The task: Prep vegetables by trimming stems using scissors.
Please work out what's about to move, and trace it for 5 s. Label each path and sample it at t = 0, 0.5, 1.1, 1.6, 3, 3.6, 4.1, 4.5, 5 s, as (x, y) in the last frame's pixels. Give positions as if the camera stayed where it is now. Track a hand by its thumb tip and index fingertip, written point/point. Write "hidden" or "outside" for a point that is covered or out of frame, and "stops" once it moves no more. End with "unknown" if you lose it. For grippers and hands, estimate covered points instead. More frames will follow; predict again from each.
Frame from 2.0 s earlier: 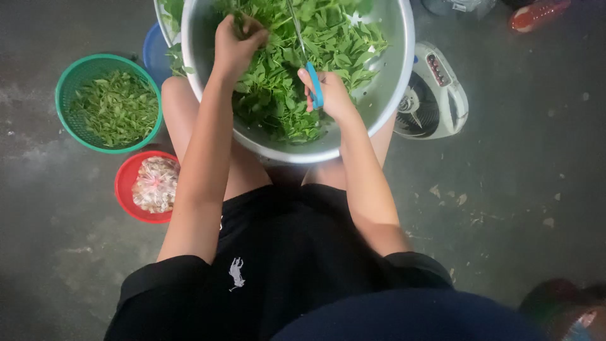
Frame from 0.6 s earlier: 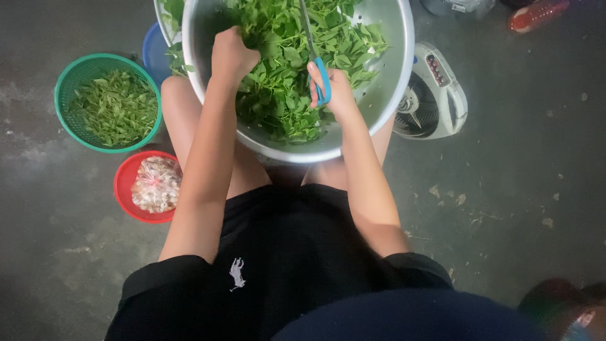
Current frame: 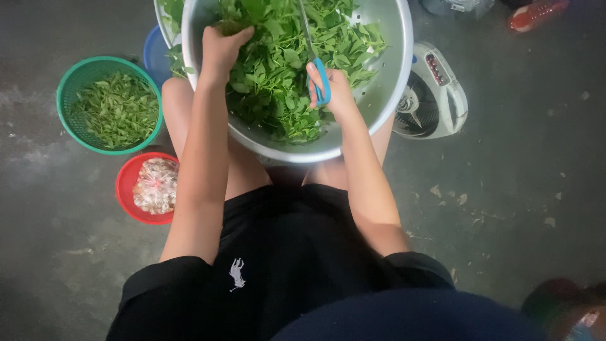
leafy green stem: (244, 17) (220, 11) (213, 10) (240, 15) (225, 6) hidden hidden hidden hidden
left hand: (251, 29)/(246, 26) (233, 13)/(225, 27) (227, 8)/(217, 26) (249, 22)/(236, 42) outside/(216, 6) unknown

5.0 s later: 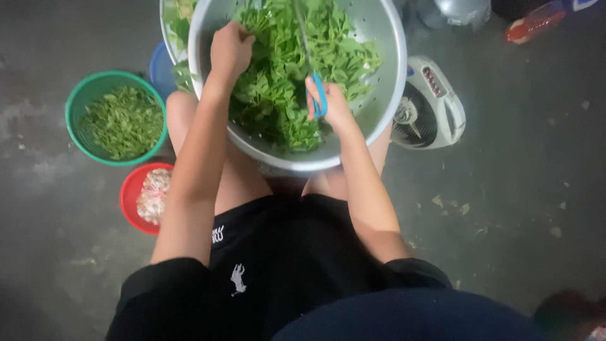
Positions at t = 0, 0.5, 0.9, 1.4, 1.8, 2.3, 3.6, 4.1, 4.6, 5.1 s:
blue-handled scissors: (312, 70) (301, 75) (328, 63) (303, 74) (307, 74) (306, 75) (309, 70) stops
leafy green stem: (260, 30) (258, 32) (249, 30) (254, 37) (252, 40) (250, 41) stops
left hand: (254, 39)/(246, 39) (252, 48)/(245, 43) (246, 45)/(239, 44) (252, 50)/(242, 49) (248, 50)/(239, 49) (247, 50)/(237, 48) (243, 48)/(232, 48) (249, 50)/(238, 54) (250, 49)/(239, 55) (249, 47)/(236, 49)
right hand: (307, 79)/(309, 102) (299, 88)/(301, 107) (316, 76)/(313, 92) (299, 90)/(308, 109) (302, 86)/(308, 107) (300, 88)/(309, 109) (310, 85)/(311, 106) stops

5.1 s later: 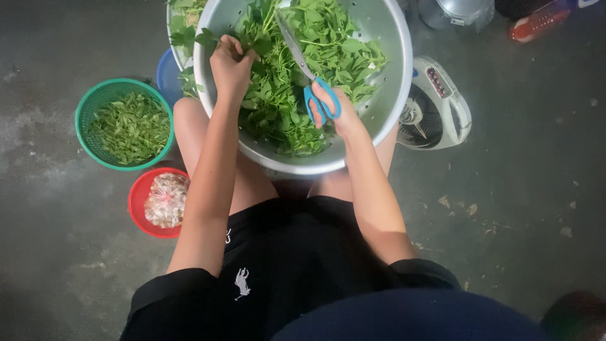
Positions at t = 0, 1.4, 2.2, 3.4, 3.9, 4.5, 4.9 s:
blue-handled scissors: (307, 71) (292, 85) (296, 81) (289, 87) (290, 86) stops
leafy green stem: (248, 44) (248, 46) (242, 35) (227, 35) (229, 35) (249, 32) (256, 42)
left hand: (251, 50)/(238, 52) (247, 45)/(244, 49) (251, 38)/(235, 48) (240, 32)/(227, 45) (245, 34)/(230, 44) (259, 45)/(253, 35) (261, 49)/(261, 41)
right hand: (315, 83)/(315, 108) (290, 105)/(309, 119) (297, 94)/(308, 115) (292, 102)/(307, 122) (291, 103)/(308, 119) stops

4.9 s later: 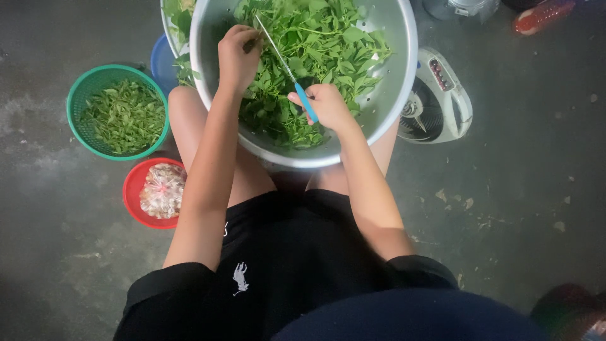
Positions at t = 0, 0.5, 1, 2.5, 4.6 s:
blue-handled scissors: (292, 77) (306, 65) (302, 67) (302, 64) (323, 61)
left hand: (259, 40)/(259, 32) (245, 29)/(242, 24) (245, 35)/(241, 30) (254, 33)/(249, 30) unknown
right hand: (289, 95)/(307, 110) (302, 79)/(310, 102) (296, 82)/(308, 102) (295, 89)/(320, 97) (313, 69)/(320, 93)

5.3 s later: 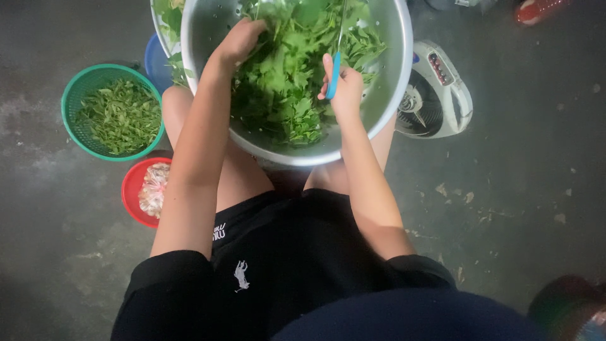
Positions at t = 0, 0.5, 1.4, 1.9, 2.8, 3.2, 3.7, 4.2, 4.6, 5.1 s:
blue-handled scissors: (338, 50) (335, 49) (333, 47) (332, 47) (303, 59) (312, 53) (310, 54) (306, 57) (307, 57) (300, 67)
leafy green stem: hidden hidden hidden hidden (252, 8) (276, 18) (269, 29) (232, 8) (234, 13) (231, 14)
left hand: (267, 26)/(264, 34) (279, 24)/outside (263, 25)/(259, 18) (268, 52)/(246, 44) (249, 31)/(246, 26) (258, 42)/(258, 33) (254, 39)/(254, 34) (232, 23)/(230, 25) (245, 29)/(230, 26) (241, 30)/(224, 28)
right hand: (327, 55)/(326, 81) (324, 55)/(324, 80) (323, 54)/(323, 80) (321, 55)/(322, 80) (298, 73)/(306, 93) (304, 64)/(310, 87) (302, 66)/(312, 88) (302, 70)/(309, 94) (303, 70)/(308, 92) (297, 81)/(304, 99)

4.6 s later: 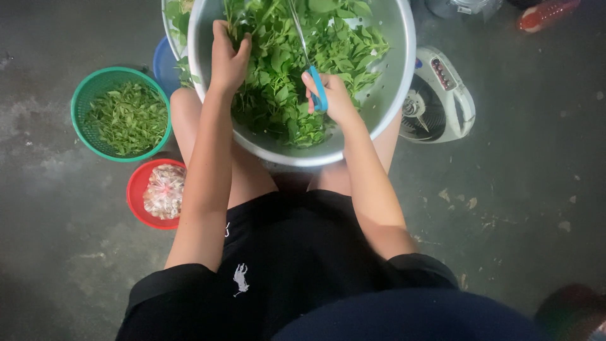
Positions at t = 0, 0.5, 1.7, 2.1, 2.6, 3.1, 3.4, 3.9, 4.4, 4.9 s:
blue-handled scissors: (308, 62) (301, 71) (304, 68) (300, 71) (310, 63) (316, 58) (313, 59) (294, 72) stops
leafy green stem: (237, 19) (234, 20) (235, 21) (237, 21) (241, 22) (237, 21) (220, 19) (213, 21) (207, 21) (215, 21)
left hand: (248, 35)/(233, 31) (244, 35)/(227, 33) (238, 33)/(225, 28) (248, 34)/(231, 28) (243, 32)/(224, 29) (254, 41)/(234, 33) (243, 31)/(226, 27) (238, 27)/(221, 24) (234, 31)/(219, 24) (241, 29)/(224, 29)
right hand: (304, 74)/(309, 96) (298, 85)/(305, 102) (301, 82)/(304, 99) (299, 85)/(304, 103) (305, 75)/(308, 95) (309, 70)/(313, 93) (311, 69)/(309, 90) (297, 87)/(305, 108) stops

